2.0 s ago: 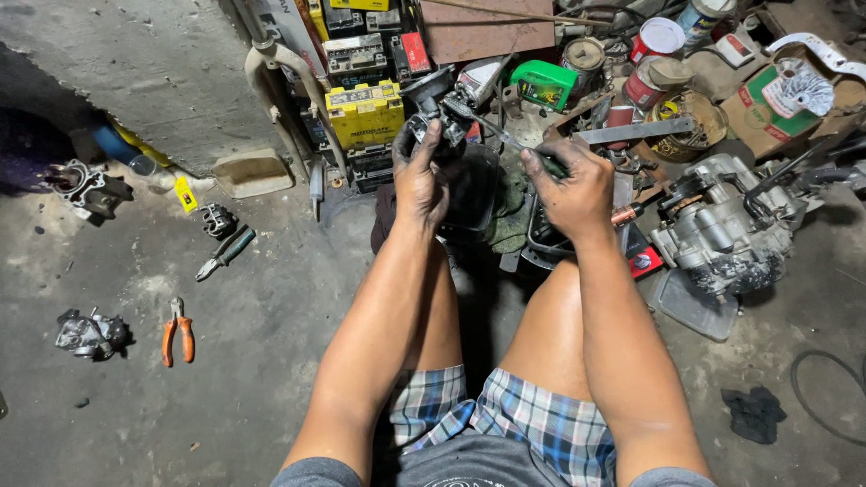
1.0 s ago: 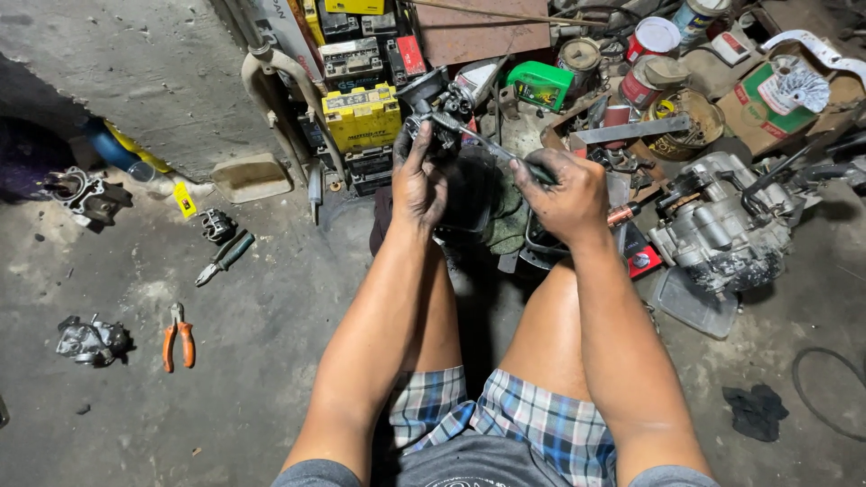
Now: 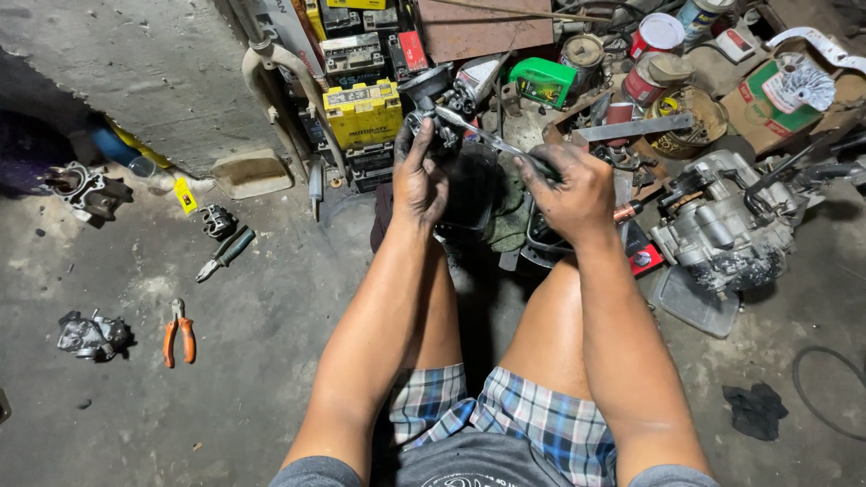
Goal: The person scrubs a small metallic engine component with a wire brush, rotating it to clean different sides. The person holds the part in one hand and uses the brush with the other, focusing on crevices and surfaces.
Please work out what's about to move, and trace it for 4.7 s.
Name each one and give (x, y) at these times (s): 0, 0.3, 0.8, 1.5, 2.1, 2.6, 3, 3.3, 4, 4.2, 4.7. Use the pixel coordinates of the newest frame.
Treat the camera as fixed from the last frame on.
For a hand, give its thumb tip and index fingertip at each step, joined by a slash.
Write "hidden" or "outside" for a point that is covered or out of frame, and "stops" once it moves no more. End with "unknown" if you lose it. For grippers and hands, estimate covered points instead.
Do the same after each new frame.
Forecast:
green-handled wire brush: (498, 143) (496, 144) (500, 151) (494, 159) (492, 159) (496, 148) (501, 148) (508, 149) (497, 154) (494, 153) (495, 162)
right hand: (520, 158)/(531, 162) (519, 161)/(532, 164) (521, 167)/(537, 172) (513, 171)/(529, 172) (509, 172)/(525, 172) (516, 166)/(530, 167) (517, 165)/(532, 171) (524, 166)/(537, 173) (519, 164)/(526, 159) (515, 164)/(522, 159) (513, 176)/(521, 174)

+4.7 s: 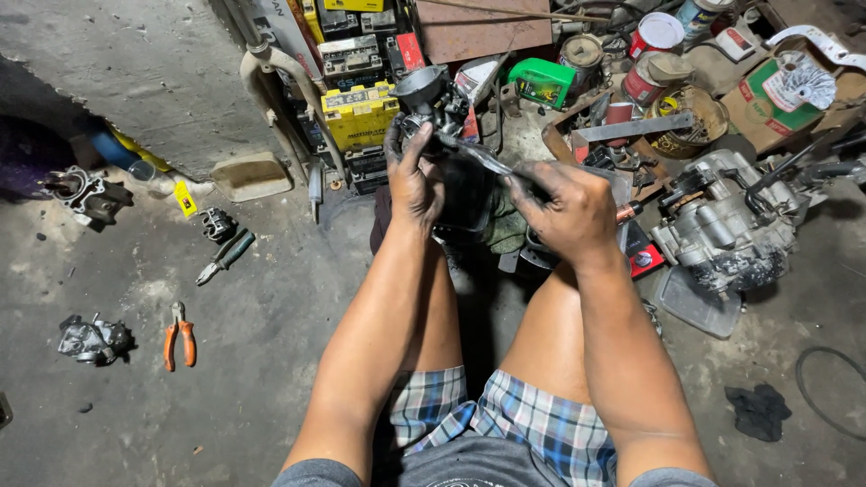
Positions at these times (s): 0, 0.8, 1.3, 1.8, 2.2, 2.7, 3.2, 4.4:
green-handled wire brush: (492, 164) (506, 157) (506, 162) (507, 167) (522, 175) (501, 195) (520, 147) (501, 209)
left hand: (428, 128)/(404, 120) (436, 119)/(405, 113) (428, 121)/(408, 120) (422, 122)/(413, 124) (407, 114)/(418, 111) (399, 111)/(416, 109) (399, 109)/(422, 112) (394, 108)/(421, 114)
right hand: (510, 177)/(518, 175) (526, 171)/(534, 168) (527, 176)/(533, 174) (523, 181)/(530, 175) (535, 179)/(534, 170) (508, 206)/(512, 192) (532, 161)/(539, 154) (519, 211)/(516, 199)

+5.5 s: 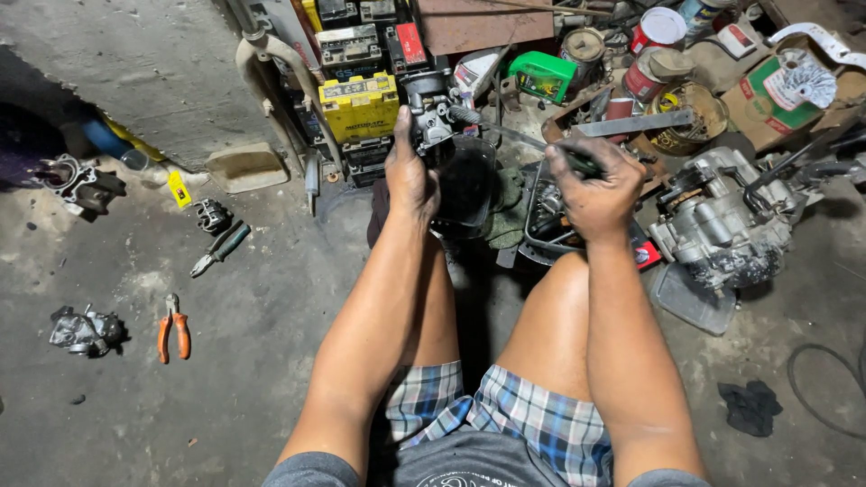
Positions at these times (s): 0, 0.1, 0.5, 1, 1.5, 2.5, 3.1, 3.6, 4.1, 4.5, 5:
left hand: (403, 102)/(426, 118) (403, 105)/(421, 120) (407, 112)/(413, 124) (401, 106)/(420, 120) (407, 108)/(429, 123) (413, 115)/(415, 126) (418, 119)/(392, 129) (417, 121)/(391, 130) (410, 113)/(405, 122) (405, 112)/(414, 121) (404, 109)/(413, 120)
right hand: (545, 149)/(551, 154) (536, 153)/(543, 155) (541, 150)/(548, 152) (554, 142)/(558, 146) (550, 143)/(559, 150) (542, 154)/(551, 156) (539, 148)/(549, 153) (544, 152)/(553, 159) (557, 145)/(561, 162) (551, 143)/(552, 166) (541, 150)/(545, 176)

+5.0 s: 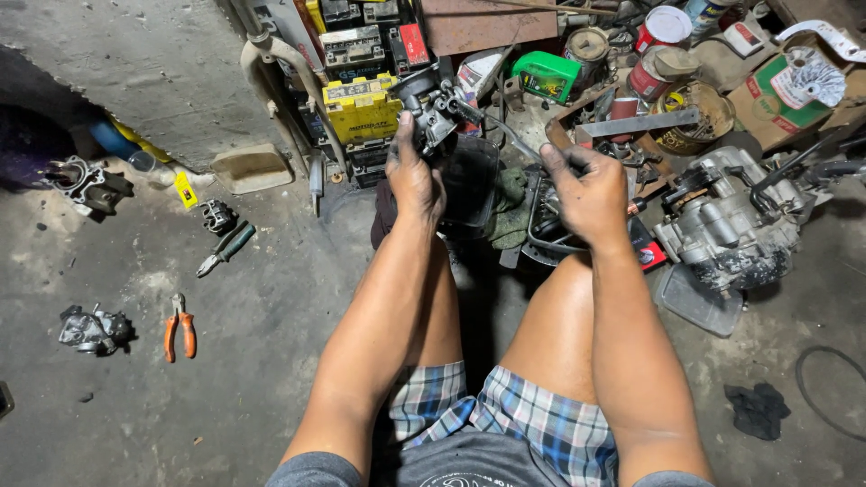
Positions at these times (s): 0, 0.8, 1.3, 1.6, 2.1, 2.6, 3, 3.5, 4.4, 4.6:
left hand: (408, 106)/(417, 118) (413, 113)/(418, 119) (426, 114)/(394, 119) (425, 113)/(391, 120) (402, 111)/(417, 115) (404, 110)/(416, 113) (402, 109)/(410, 118) (407, 110)/(415, 117) stops
right hand: (545, 147)/(548, 173) (545, 145)/(549, 169) (542, 152)/(553, 163) (553, 147)/(561, 160) (549, 151)/(558, 164) (532, 156)/(540, 166) (551, 144)/(543, 175) (537, 149)/(544, 169) (543, 145)/(544, 168) (533, 152)/(534, 170)

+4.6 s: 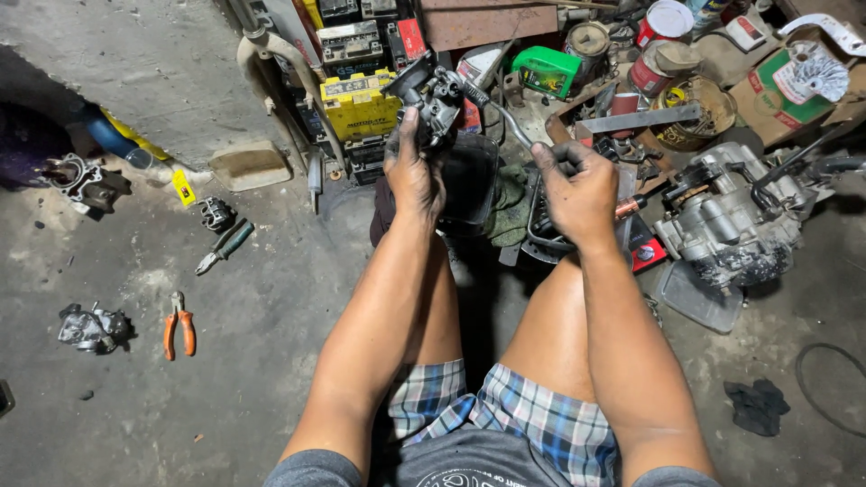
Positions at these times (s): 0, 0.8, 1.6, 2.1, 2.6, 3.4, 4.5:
small metal carburetor body: (429, 101) (432, 102) (433, 109) (431, 108) (437, 109) (447, 112) (437, 117)
green-handled wire brush: (517, 131) (515, 129) (524, 134) (524, 144) (547, 141) (537, 129) (539, 134)
left hand: (412, 108)/(414, 115) (416, 109)/(420, 117) (408, 104)/(422, 114) (426, 110)/(391, 107) (424, 106)/(412, 106) (416, 106)/(430, 113) (396, 92)/(433, 118)
right hand: (533, 147)/(535, 167) (532, 143)/(525, 170) (549, 148)/(556, 155) (548, 159)/(555, 168) (568, 151)/(579, 153) (558, 143)/(566, 148) (562, 141)/(565, 146)

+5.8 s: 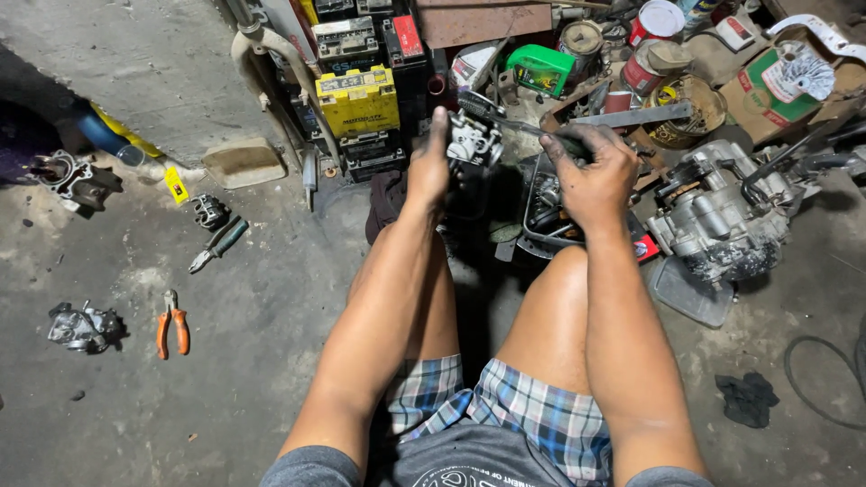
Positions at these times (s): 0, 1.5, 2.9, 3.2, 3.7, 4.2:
small metal carburetor body: (468, 139) (448, 114) (433, 102) (440, 103) (448, 101) (440, 104)
green-handled wire brush: (525, 129) (514, 130) (544, 123) (519, 151) (491, 140) (483, 145)
left hand: (456, 104)/(457, 141) (475, 126)/(406, 98) (416, 116)/(408, 97) (427, 116)/(410, 93) (439, 115)/(423, 95) (412, 110)/(430, 107)
right hand: (545, 137)/(556, 136) (543, 145)/(545, 153) (556, 140)/(559, 147) (527, 158)/(535, 157) (518, 158)/(517, 163) (509, 163)/(508, 169)

